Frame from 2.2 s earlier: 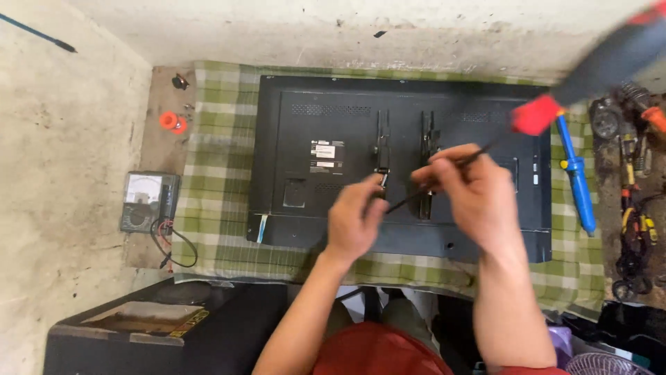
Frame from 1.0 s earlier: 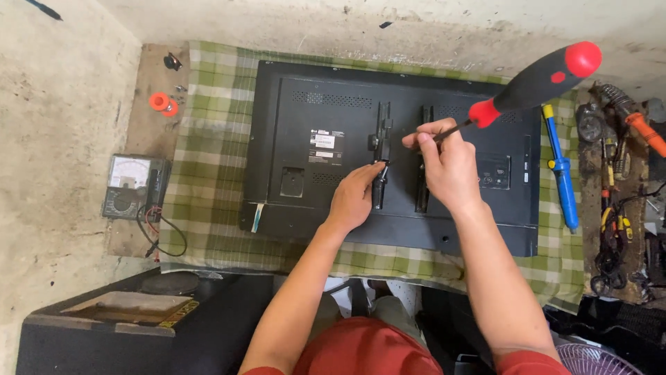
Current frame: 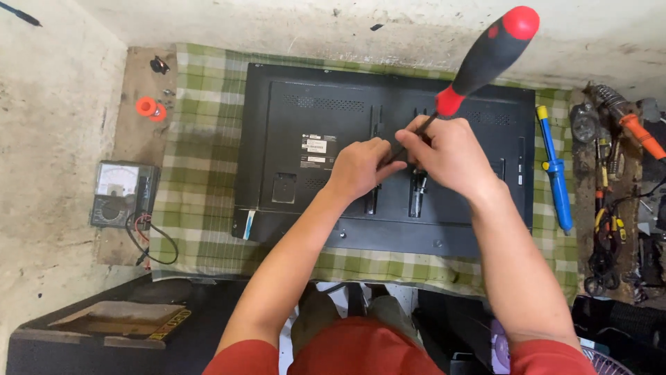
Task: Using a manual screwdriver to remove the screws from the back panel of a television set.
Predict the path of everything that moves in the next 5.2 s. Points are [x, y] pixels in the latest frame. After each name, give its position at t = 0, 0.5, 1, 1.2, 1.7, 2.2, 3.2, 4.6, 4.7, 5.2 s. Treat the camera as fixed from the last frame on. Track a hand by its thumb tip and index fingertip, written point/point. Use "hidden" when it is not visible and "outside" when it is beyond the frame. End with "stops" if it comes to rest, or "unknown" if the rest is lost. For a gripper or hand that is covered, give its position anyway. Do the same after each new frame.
long screwdriver with red and black handle: [444, 106] [480, 108] [474, 121] [461, 126] [454, 126] [444, 124] [429, 116] [416, 143] [421, 146] [430, 131]
left hand: [404, 164]/[383, 163] [386, 164]/[392, 160] [386, 164]/[388, 165] [395, 161]/[405, 149] [402, 162]/[398, 157] [398, 163]/[390, 163] [402, 164]/[406, 147] [384, 158]/[379, 165] [394, 168]/[393, 160] [397, 169]/[387, 175]
right hand: [403, 132]/[406, 150] [421, 126]/[421, 149] [417, 135]/[417, 155] [416, 145]/[414, 159] [416, 132]/[408, 134] [589, 55]/[586, 1] [413, 136]/[409, 128] [387, 156]/[388, 153] [390, 155]/[384, 144] [404, 156]/[400, 120]

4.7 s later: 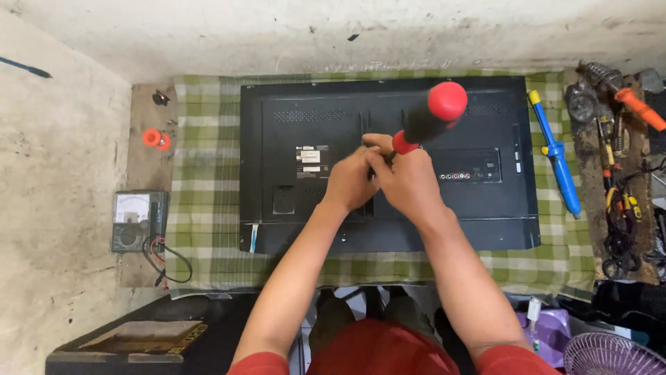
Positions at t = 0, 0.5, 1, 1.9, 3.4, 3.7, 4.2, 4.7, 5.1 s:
long screwdriver with red and black handle: [403, 145] [409, 130] [408, 148] [521, 182] [462, 292] [454, 308] [507, 346] [510, 340] [505, 336]
left hand: [382, 169]/[380, 161] [385, 170]/[376, 176] [374, 166]/[356, 154] [359, 172]/[366, 168] [341, 204]/[332, 191] [341, 200]/[339, 201] [342, 197]/[343, 197] stops
right hand: [371, 157]/[364, 147] [384, 157]/[376, 123] [380, 167]/[369, 130] [427, 171]/[426, 131] [409, 234]/[398, 224] [403, 246]/[391, 239] [430, 273]/[419, 264] [428, 270]/[419, 260] [422, 270]/[413, 257]

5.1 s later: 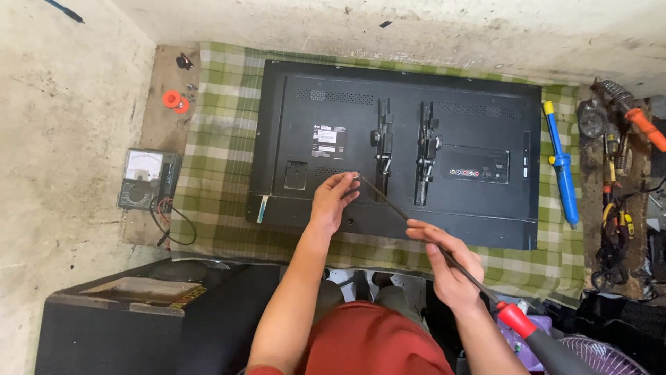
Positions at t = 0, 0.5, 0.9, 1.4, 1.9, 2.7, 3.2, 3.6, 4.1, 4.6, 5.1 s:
long screwdriver with red and black handle: [505, 310] [505, 305] [510, 303] [510, 304] [506, 303] [420, 230] [443, 232] [460, 251] [490, 285] [581, 146] [547, 57]
black metal TV mounting bracket: [383, 149] [383, 149] [383, 149] [383, 149] [383, 149] [383, 149] [376, 146] [144, 71] [160, 89] [162, 82] [162, 82]
left hand: [350, 177]/[353, 175] [353, 176]/[354, 176] [350, 174]/[351, 173] [349, 174]/[352, 173] [350, 175]/[347, 172] [208, 85]/[201, 81] [379, 136]/[365, 130] [143, 64]/[140, 65] [152, 87]/[143, 75] [314, 120]/[311, 109] [393, 162]/[380, 141]
right hand: [431, 246]/[424, 233] [430, 243]/[424, 229] [433, 242]/[426, 227] [434, 242]/[428, 228] [428, 242]/[421, 229] [443, 253]/[453, 230] [467, 243]/[476, 215] unknown

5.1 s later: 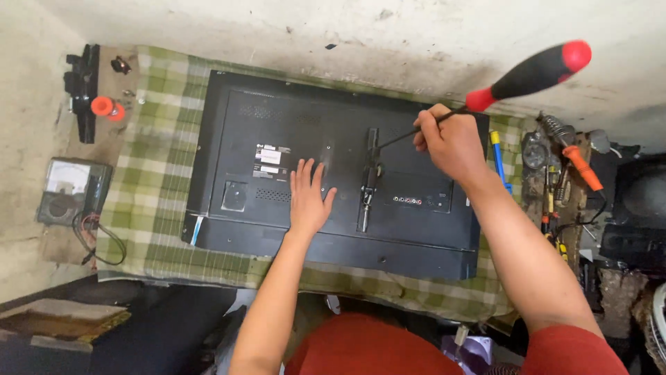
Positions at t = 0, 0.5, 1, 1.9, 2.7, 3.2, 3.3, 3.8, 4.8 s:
long screwdriver with red and black handle: [471, 103] [455, 92] [430, 88] [426, 85] [433, 89] [445, 93] [452, 94] [534, 106] [559, 199]
left hand: [334, 189]/[321, 167] [335, 186]/[323, 165] [406, 135]/[395, 124] [394, 136]/[397, 120] [378, 186]/[362, 169] [378, 185]/[362, 168] [382, 184]/[362, 168] [346, 147]/[347, 139] [356, 138]/[354, 140]
right hand: [422, 116]/[419, 132] [409, 110]/[414, 130] [398, 110]/[404, 119] [398, 117]/[402, 107] [396, 125]/[396, 121] [405, 122]/[405, 127] [410, 122]/[409, 129] [435, 115]/[427, 130] [445, 151]/[435, 159]

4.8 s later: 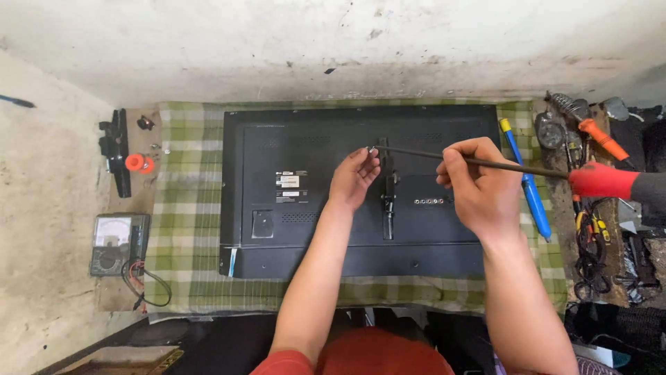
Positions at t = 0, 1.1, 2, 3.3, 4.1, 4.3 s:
long screwdriver with red and black handle: [574, 178] [539, 213] [431, 256] [529, 229] [486, 242] [475, 247]
small silver screw: [374, 150] [360, 164] hidden hidden hidden hidden
left hand: [366, 151]/[365, 153] [354, 165]/[357, 165] [172, 166]/[173, 161] [352, 222]/[352, 217] stops
right hand: [454, 151]/[446, 159] [422, 178]/[416, 189] [447, 261]/[442, 263] [445, 206]/[441, 216] [424, 218]/[422, 221] [421, 219]/[419, 222]

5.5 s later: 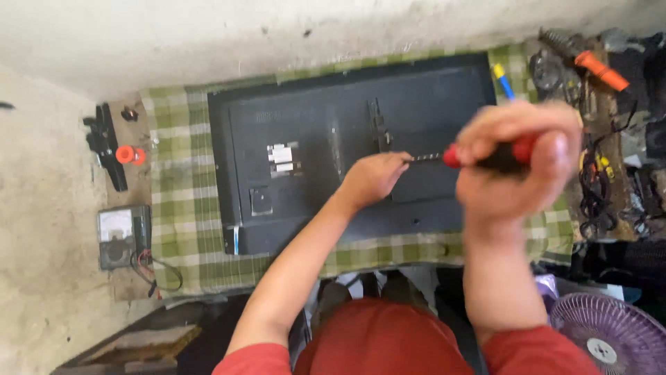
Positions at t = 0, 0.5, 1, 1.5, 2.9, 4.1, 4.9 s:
long screwdriver with red and black handle: [451, 156] [445, 140] [428, 145] [451, 147] [447, 140] [471, 169] [351, 221]
black metal TV mounting bracket: [381, 144] [381, 144] [381, 144] [381, 144] [381, 144] [382, 152] [162, 140]
left hand: [403, 166]/[406, 162] [424, 155]/[411, 155] [411, 157]/[404, 150] [373, 138]/[364, 132] [329, 176]/[323, 153] [388, 192]/[371, 170] [181, 177]/[167, 164]
right hand: [555, 147]/[499, 153] [475, 138]/[446, 119] [407, 155]/[405, 140] [406, 142]/[409, 136] [402, 153]/[401, 151] [413, 178]/[406, 176] [318, 200]/[315, 202]

